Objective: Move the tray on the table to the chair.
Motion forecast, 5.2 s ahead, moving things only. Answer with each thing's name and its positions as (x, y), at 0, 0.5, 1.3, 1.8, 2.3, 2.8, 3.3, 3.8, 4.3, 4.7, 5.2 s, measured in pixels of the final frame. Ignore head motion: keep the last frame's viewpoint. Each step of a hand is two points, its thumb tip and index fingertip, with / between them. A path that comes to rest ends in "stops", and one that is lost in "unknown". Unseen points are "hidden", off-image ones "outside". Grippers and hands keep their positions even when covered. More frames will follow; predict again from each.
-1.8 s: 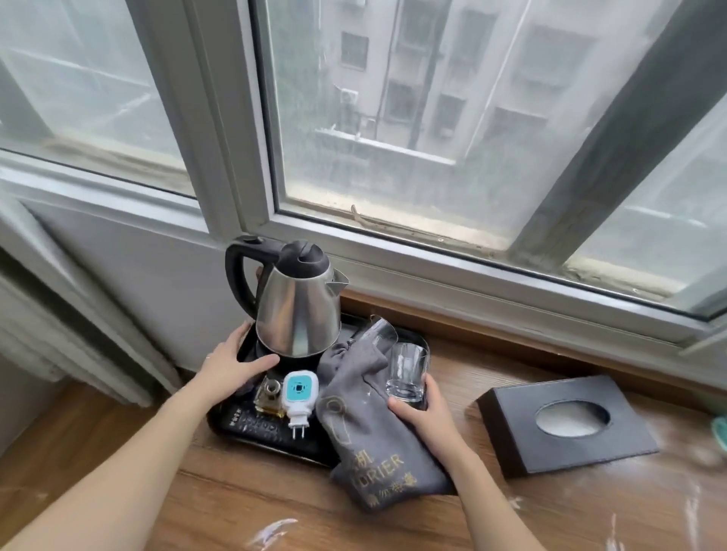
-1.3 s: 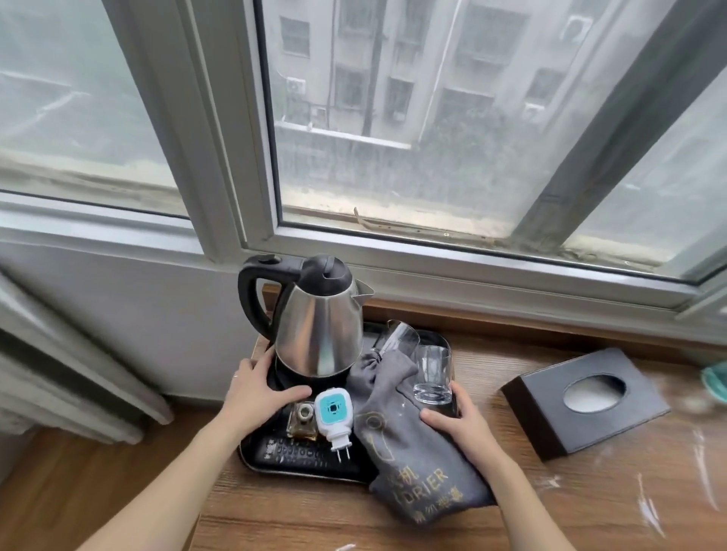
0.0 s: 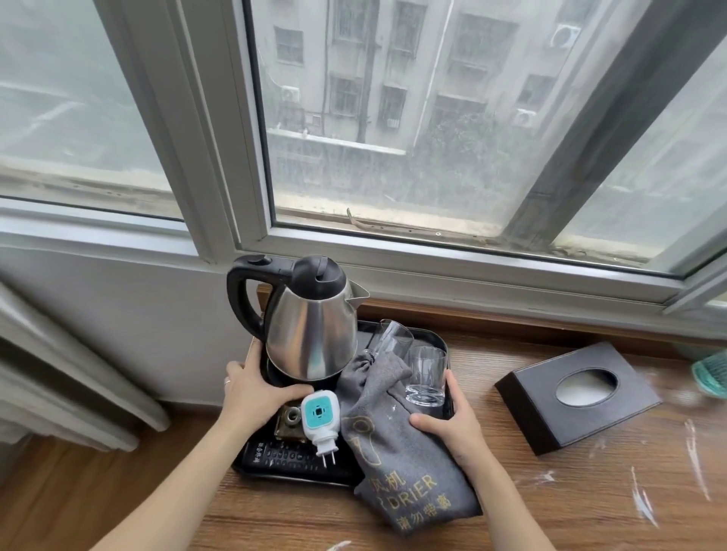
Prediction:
black tray loaded with kettle, glasses and pouch: (343, 404) (356, 401) (447, 420) (630, 504) outside outside outside outside outside outside outside
left hand: (313, 386)/(262, 334) (320, 381)/(272, 334) (435, 404)/(386, 314) (672, 505)/(594, 389) outside outside outside outside outside outside outside
right hand: (404, 424)/(434, 365) (427, 429)/(453, 365) (557, 496)/(587, 424) outside outside outside outside outside outside outside outside

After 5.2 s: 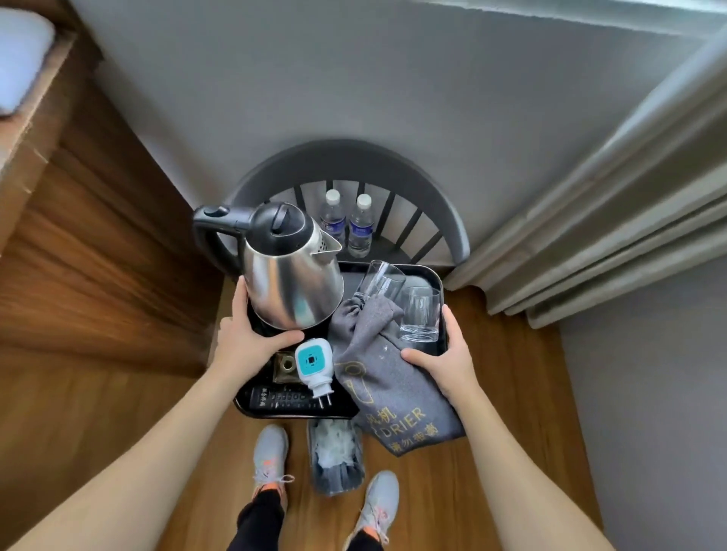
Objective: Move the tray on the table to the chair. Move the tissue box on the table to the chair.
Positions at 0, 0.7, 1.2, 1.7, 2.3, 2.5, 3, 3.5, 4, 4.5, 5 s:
black tray loaded with kettle, glasses and pouch: (341, 344) (337, 314) (339, 308) (339, 307) (320, 308) stops
left hand: (302, 333)/(244, 274) (311, 311)/(269, 275) (314, 304)/(278, 275) (307, 308)/(272, 277) (284, 271)/(256, 225) (244, 248)/(224, 200) outside outside outside outside outside
right hand: (397, 355)/(435, 303) (375, 319)/(408, 283) (377, 313)/(410, 278) (372, 306)/(396, 287) (329, 253)/(363, 234) (301, 241)/(344, 220) (121, 267)/(206, 217) outside outside outside outside

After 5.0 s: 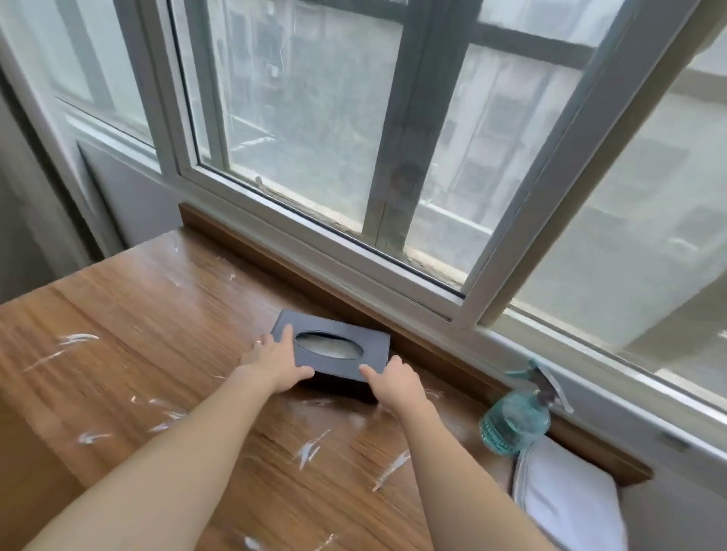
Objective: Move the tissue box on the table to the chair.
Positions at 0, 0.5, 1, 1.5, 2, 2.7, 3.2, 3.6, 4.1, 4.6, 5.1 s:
dark tissue box: (329, 354) (329, 355) (358, 378) (445, 501) outside outside outside outside outside outside outside
left hand: (313, 368)/(286, 322) (301, 337)/(280, 319) (333, 349)/(321, 321) (419, 466)/(403, 403) outside outside outside outside outside outside outside
right hand: (362, 364)/(392, 364) (360, 350)/(383, 362) (389, 383)/(419, 395) (496, 527)/(542, 534) outside outside outside outside outside outside outside

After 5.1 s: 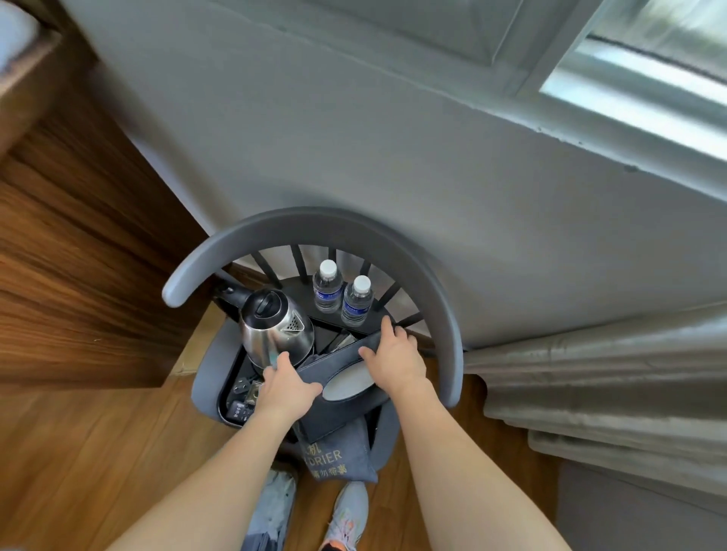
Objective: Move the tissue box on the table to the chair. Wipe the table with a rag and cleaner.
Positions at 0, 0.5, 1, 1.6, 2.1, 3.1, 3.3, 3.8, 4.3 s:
left hand: (320, 383)/(285, 353) (269, 349)/(254, 291) (28, 358)/(61, 238) outside outside outside outside outside outside
right hand: (363, 344)/(388, 313) (293, 320)/(338, 292) (144, 325)/(260, 273) outside outside outside outside outside outside

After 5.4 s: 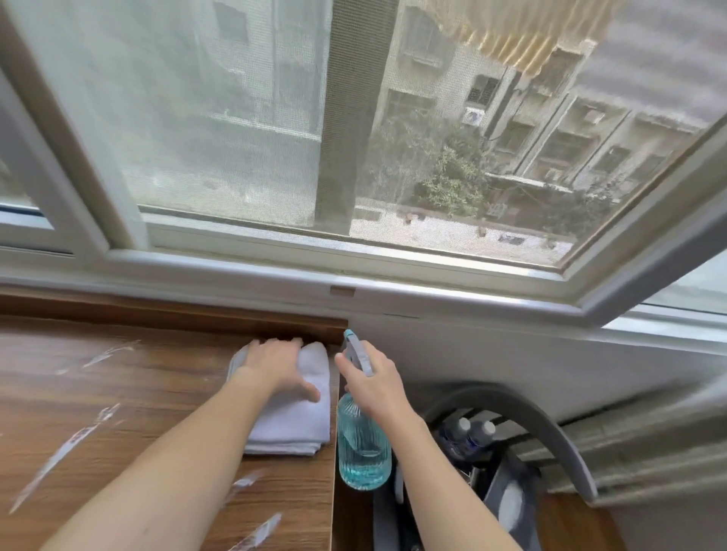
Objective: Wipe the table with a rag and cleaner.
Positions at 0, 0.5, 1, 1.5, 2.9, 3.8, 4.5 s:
teal spray bottle: (363, 429) (301, 414) outside outside outside outside outside
white folded rag: (282, 403) (213, 404) outside outside outside outside outside
left hand: (319, 394)/(300, 354) (252, 376)/(225, 351) outside outside outside outside outside
right hand: (339, 353)/(344, 362) (258, 334)/(274, 354) outside outside outside outside outside

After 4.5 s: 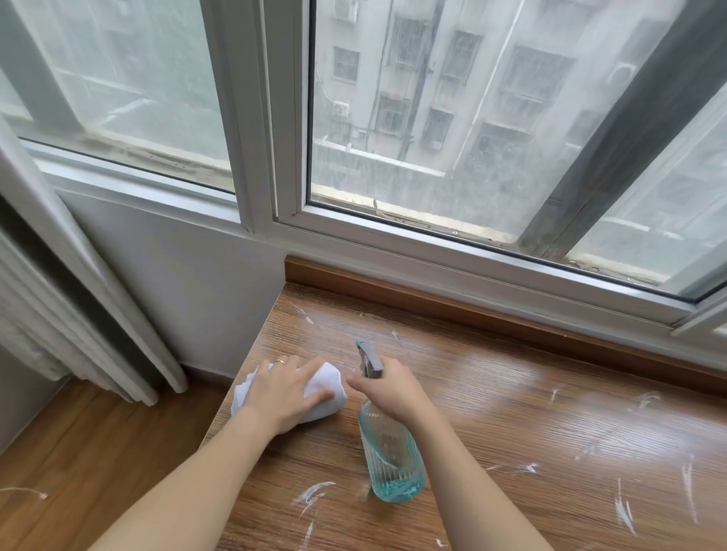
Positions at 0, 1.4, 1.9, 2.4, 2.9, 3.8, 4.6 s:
teal spray bottle: (389, 441) (373, 426) (374, 392) (386, 386) (383, 379) (382, 410) (381, 496)
white folded rag: (291, 392) (278, 412) (290, 354) (300, 312) (295, 332) (285, 360) (258, 431)
left hand: (332, 388)/(320, 361) (321, 408)/(301, 386) (328, 348)/(308, 338) (339, 313)/(313, 307) (339, 336)/(311, 322) (329, 365)/(304, 349) (308, 437)/(282, 413)
right hand: (349, 375)/(365, 383) (337, 363)/(354, 368) (348, 323)/(363, 340) (365, 316)/(373, 331) (358, 312)/(369, 328) (356, 336)/(370, 354) (348, 401)/(361, 421)

